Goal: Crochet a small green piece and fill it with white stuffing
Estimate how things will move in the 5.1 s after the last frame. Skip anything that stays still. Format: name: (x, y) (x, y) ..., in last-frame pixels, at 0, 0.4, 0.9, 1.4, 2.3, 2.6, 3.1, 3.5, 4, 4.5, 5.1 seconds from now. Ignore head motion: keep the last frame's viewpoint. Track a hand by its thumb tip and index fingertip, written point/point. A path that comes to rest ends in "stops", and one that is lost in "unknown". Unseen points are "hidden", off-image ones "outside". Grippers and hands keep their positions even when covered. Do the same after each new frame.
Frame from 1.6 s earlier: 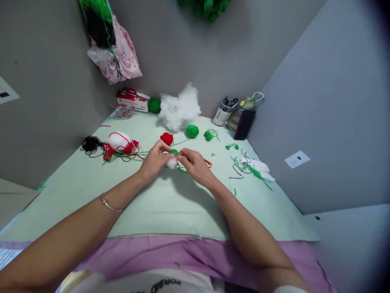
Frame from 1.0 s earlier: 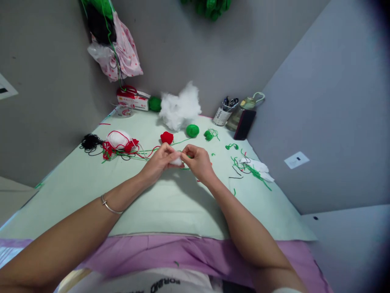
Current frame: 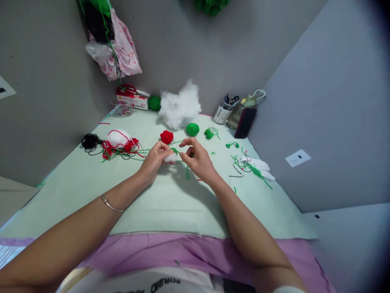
small wad of white stuffing: (171, 158) (174, 156) (174, 162) (178, 158) (179, 157) (175, 159) (175, 158) (171, 161) (172, 158) (176, 153) (176, 157)
right hand: (180, 154)/(182, 150) (178, 154)/(186, 160) (178, 158)/(183, 164) (180, 151)/(184, 159) (179, 152)/(187, 159) (178, 157)/(184, 162) (179, 154)/(185, 161) (175, 157)/(178, 164) (184, 147)/(188, 149) (180, 153)/(185, 159) (179, 157)/(183, 162)

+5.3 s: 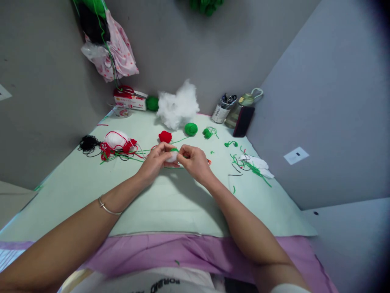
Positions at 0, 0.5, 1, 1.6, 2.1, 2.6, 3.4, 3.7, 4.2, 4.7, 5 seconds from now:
right hand: (179, 157)/(183, 162) (177, 158)/(181, 162) (176, 157)/(181, 162) (175, 156)/(180, 162) (178, 160)/(182, 163) (177, 154)/(183, 160) (176, 153)/(183, 159) (173, 161)/(176, 164) (175, 151)/(182, 157) (168, 154)/(178, 160) (175, 146)/(181, 156)

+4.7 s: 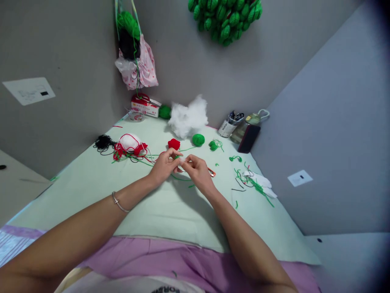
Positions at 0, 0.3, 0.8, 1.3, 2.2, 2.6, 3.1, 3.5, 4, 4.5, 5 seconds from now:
small green crochet piece: (181, 158) (181, 157) (177, 158) (179, 156) (180, 156) (157, 137) (171, 145) (175, 148) (153, 135) (166, 144) (174, 150)
small wad of white stuffing: (182, 162) (185, 158) (178, 157) (182, 157) (183, 161) (179, 157) (173, 151) (174, 154) (171, 151) (169, 149) (173, 155)
yellow-handled crochet hook: hidden hidden hidden hidden hidden (169, 167) (179, 169) (177, 172) (187, 166) (198, 168) (196, 165)
left hand: (186, 160)/(182, 157) (189, 159)/(186, 159) (186, 160)/(182, 160) (187, 158)/(184, 156) (187, 159)/(187, 156) (166, 138)/(163, 135) (178, 148)/(179, 147) (181, 153)/(181, 151) (160, 135)/(159, 135) (173, 145)/(171, 144) (179, 153)/(180, 151)
right hand: (179, 162)/(187, 168) (186, 155)/(190, 164) (180, 161)/(183, 169) (185, 159)/(188, 168) (182, 160)/(184, 168) (190, 157)/(184, 156) (182, 173)/(177, 172) (181, 173)/(178, 174) (190, 170)/(187, 170) (197, 165)/(185, 168) (192, 158)/(184, 163)

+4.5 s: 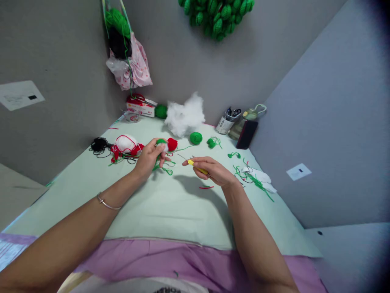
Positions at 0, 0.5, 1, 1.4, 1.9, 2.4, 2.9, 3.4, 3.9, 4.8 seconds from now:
small green crochet piece: (161, 143) (170, 149) (171, 152) (173, 153) (175, 156) (173, 153) (174, 150) (178, 154) (180, 154) (174, 152)
small wad of white stuffing: (165, 149) (170, 155) (172, 158) (174, 159) (177, 162) (174, 159) (174, 156) (179, 161) (181, 161) (175, 158)
yellow-handled crochet hook: (195, 166) (193, 164) (189, 173) (189, 172) (191, 177) (194, 183) (193, 181) (192, 180) (192, 164) (195, 171)
left hand: (168, 144)/(167, 144) (176, 152)/(176, 150) (177, 155)/(176, 157) (177, 157)/(178, 156) (179, 157)/(176, 163) (177, 154)/(179, 156) (175, 152)/(177, 149) (180, 157)/(182, 154) (183, 157)/(186, 153) (179, 153)/(177, 151)
right hand: (194, 163)/(183, 167) (188, 157)/(181, 162) (182, 159)/(173, 163) (181, 161)/(177, 169) (181, 160)/(179, 168) (178, 163)/(173, 170) (183, 159)/(177, 163) (181, 155)/(183, 168) (181, 155)/(188, 167) (179, 161)/(175, 168)

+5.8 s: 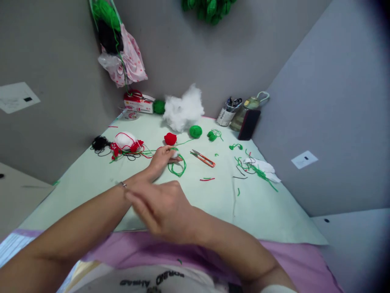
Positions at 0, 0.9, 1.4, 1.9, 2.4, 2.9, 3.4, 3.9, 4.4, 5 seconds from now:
yellow-handled crochet hook: (191, 164) (189, 156) (189, 156) (183, 159) (187, 161) (188, 166) (189, 171) (190, 177) hidden hidden
left hand: (177, 149)/(178, 147) (177, 152)/(176, 149) (179, 152)/(175, 151) (175, 154)/(176, 153) (180, 154)/(176, 153) (175, 152)/(173, 153) (176, 160)/(176, 154) (180, 154)/(179, 150) (176, 153)/(177, 146) (176, 155)/(180, 147)

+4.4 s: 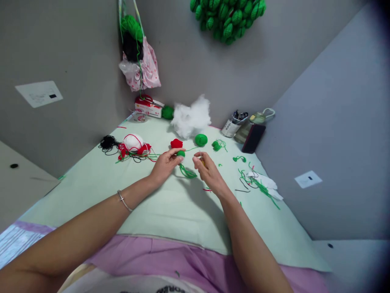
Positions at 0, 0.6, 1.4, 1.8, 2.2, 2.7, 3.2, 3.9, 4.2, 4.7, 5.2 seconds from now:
small green crochet piece: (180, 154) (183, 157) (184, 159) (183, 158) (175, 148) (179, 149) (185, 157) (184, 159) (187, 158) (184, 160) (184, 160)
small wad of white stuffing: hidden hidden hidden hidden (175, 153) (180, 154) (186, 163) hidden hidden hidden hidden
left hand: (185, 159)/(186, 152) (184, 160)/(189, 153) (185, 161)/(189, 162) (183, 160)/(188, 159) (177, 149)/(182, 147) (183, 152)/(184, 149) (188, 161)/(188, 155) (186, 160)/(180, 159) (190, 161)/(184, 159) (188, 161)/(180, 160) (190, 162)/(179, 159)
right hand: (195, 156)/(194, 158) (187, 165)/(183, 171) (184, 166)/(185, 173) (183, 167)/(178, 177) (192, 166)/(186, 170) (188, 160)/(187, 170) (188, 159)/(190, 169) (184, 163)/(190, 172) (188, 160)/(195, 169) (184, 165)/(191, 172) (187, 166)/(191, 170)

